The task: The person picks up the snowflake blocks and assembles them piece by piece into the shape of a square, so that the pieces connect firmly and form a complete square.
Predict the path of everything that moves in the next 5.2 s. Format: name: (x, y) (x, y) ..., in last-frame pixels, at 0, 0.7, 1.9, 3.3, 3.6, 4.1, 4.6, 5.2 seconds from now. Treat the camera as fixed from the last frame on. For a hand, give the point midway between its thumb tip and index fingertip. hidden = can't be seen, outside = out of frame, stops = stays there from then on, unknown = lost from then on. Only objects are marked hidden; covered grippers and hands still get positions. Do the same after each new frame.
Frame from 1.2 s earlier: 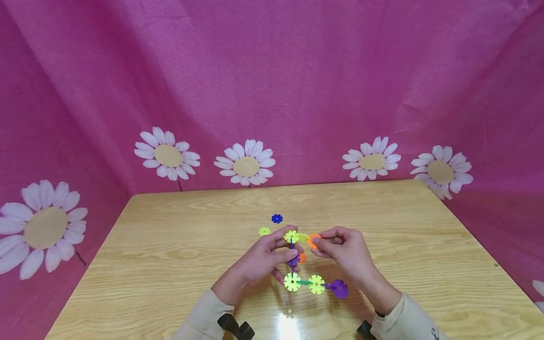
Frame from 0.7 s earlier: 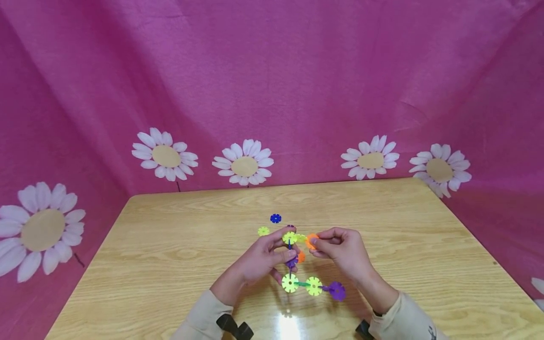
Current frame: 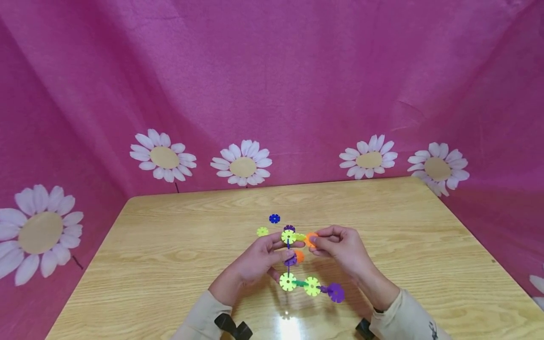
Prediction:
multicolored snowflake block assembly: (299, 272) (300, 275) (300, 275) (302, 277) (304, 274) (300, 281) (293, 288) (288, 289)
orange snowflake block: (311, 241) (314, 242) (310, 240) (309, 244) (310, 240) (301, 244) (289, 253) (283, 254)
left hand: (299, 241) (300, 246) (300, 246) (298, 253) (302, 251) (297, 236) (292, 248) (287, 249)
right hand: (315, 234) (318, 236) (313, 234) (312, 237) (314, 233) (303, 236) (293, 239) (298, 228)

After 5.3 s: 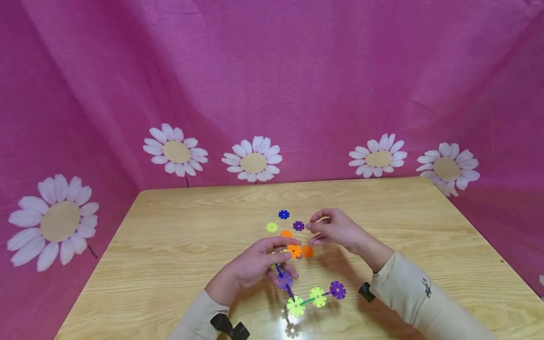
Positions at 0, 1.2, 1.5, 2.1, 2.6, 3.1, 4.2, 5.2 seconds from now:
purple snowflake block: (298, 226) (301, 225) (306, 224) (311, 233) (308, 243) (305, 247) (303, 251) (297, 249)
right hand: (310, 223) (305, 222) (309, 221) (314, 229) (310, 239) (308, 242) (307, 252) (312, 243)

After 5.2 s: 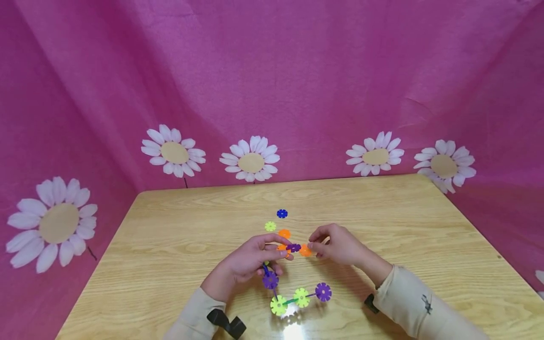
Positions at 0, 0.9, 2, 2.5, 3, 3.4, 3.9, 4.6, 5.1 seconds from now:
multicolored snowflake block assembly: (286, 282) (285, 283) hidden (285, 284) (285, 284) (286, 286) (288, 287) (292, 282) (293, 291)

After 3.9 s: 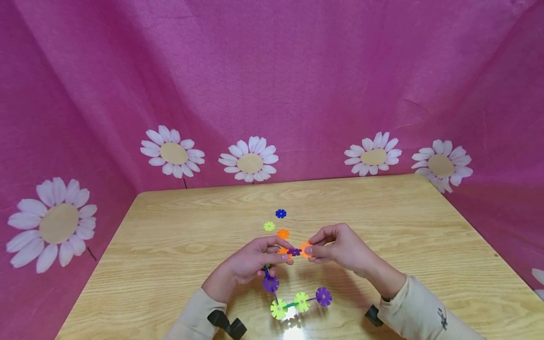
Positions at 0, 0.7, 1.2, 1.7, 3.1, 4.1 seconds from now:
multicolored snowflake block assembly: (286, 286) (291, 281) (292, 290) (296, 296) (288, 291) (289, 289)
orange snowflake block: (286, 254) (289, 249) (283, 259) (283, 267) (275, 266) (276, 264)
purple snowflake block: (294, 251) (297, 242) (291, 248) (289, 253) (282, 251) (281, 249)
orange snowflake block: (306, 249) (306, 240) (298, 244) (294, 248) (286, 247) (286, 246)
blue snowflake block: (280, 213) (280, 213) (280, 213) (280, 213) (281, 214) (292, 221)
left hand: (293, 248) (293, 239) (293, 236) (298, 244) (290, 243) (289, 241)
right hand: (310, 246) (310, 233) (301, 236) (300, 236) (283, 213) (296, 217)

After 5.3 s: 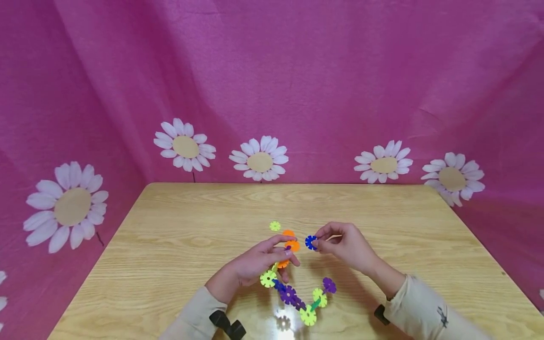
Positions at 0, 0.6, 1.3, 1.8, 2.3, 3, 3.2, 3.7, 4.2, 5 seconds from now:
multicolored snowflake block assembly: (295, 288) (294, 286) (295, 285) (293, 284) (292, 283) (289, 288) (284, 289) (278, 287) stops
orange snowflake block: (283, 263) (282, 262) (283, 261) (281, 260) (281, 260) (278, 264) (273, 266) (267, 264) stops
purple snowflake block: (288, 248) (287, 248) (287, 247) (285, 246) (285, 246) (284, 250) (279, 251) (273, 249) stops
orange snowflake block: (292, 246) (292, 245) (291, 244) (290, 243) (290, 244) (289, 247) (284, 248) (279, 247) stops
blue snowflake block: (312, 243) (303, 249) (302, 248) (300, 247) (299, 246) (297, 253) (293, 254) (287, 253) stops
left hand: (296, 242) (295, 240) (295, 239) (296, 238) (295, 239) (292, 242) (288, 243) (283, 243) stops
right hand: (317, 239) (309, 247) (307, 247) (305, 248) (303, 248) (310, 225) (306, 224) (297, 229) (291, 233) (301, 231)

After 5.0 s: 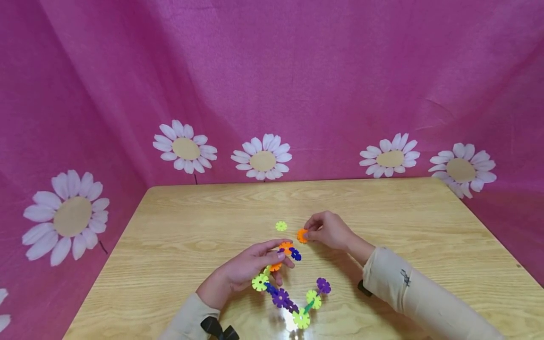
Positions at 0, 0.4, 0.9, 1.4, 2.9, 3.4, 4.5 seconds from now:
orange snowflake block: (303, 236) (313, 243) (317, 252) (317, 265) (309, 264) (307, 262) (304, 259)
right hand: (308, 231) (317, 239) (322, 247) (322, 260) (315, 258) (312, 255) (310, 239)

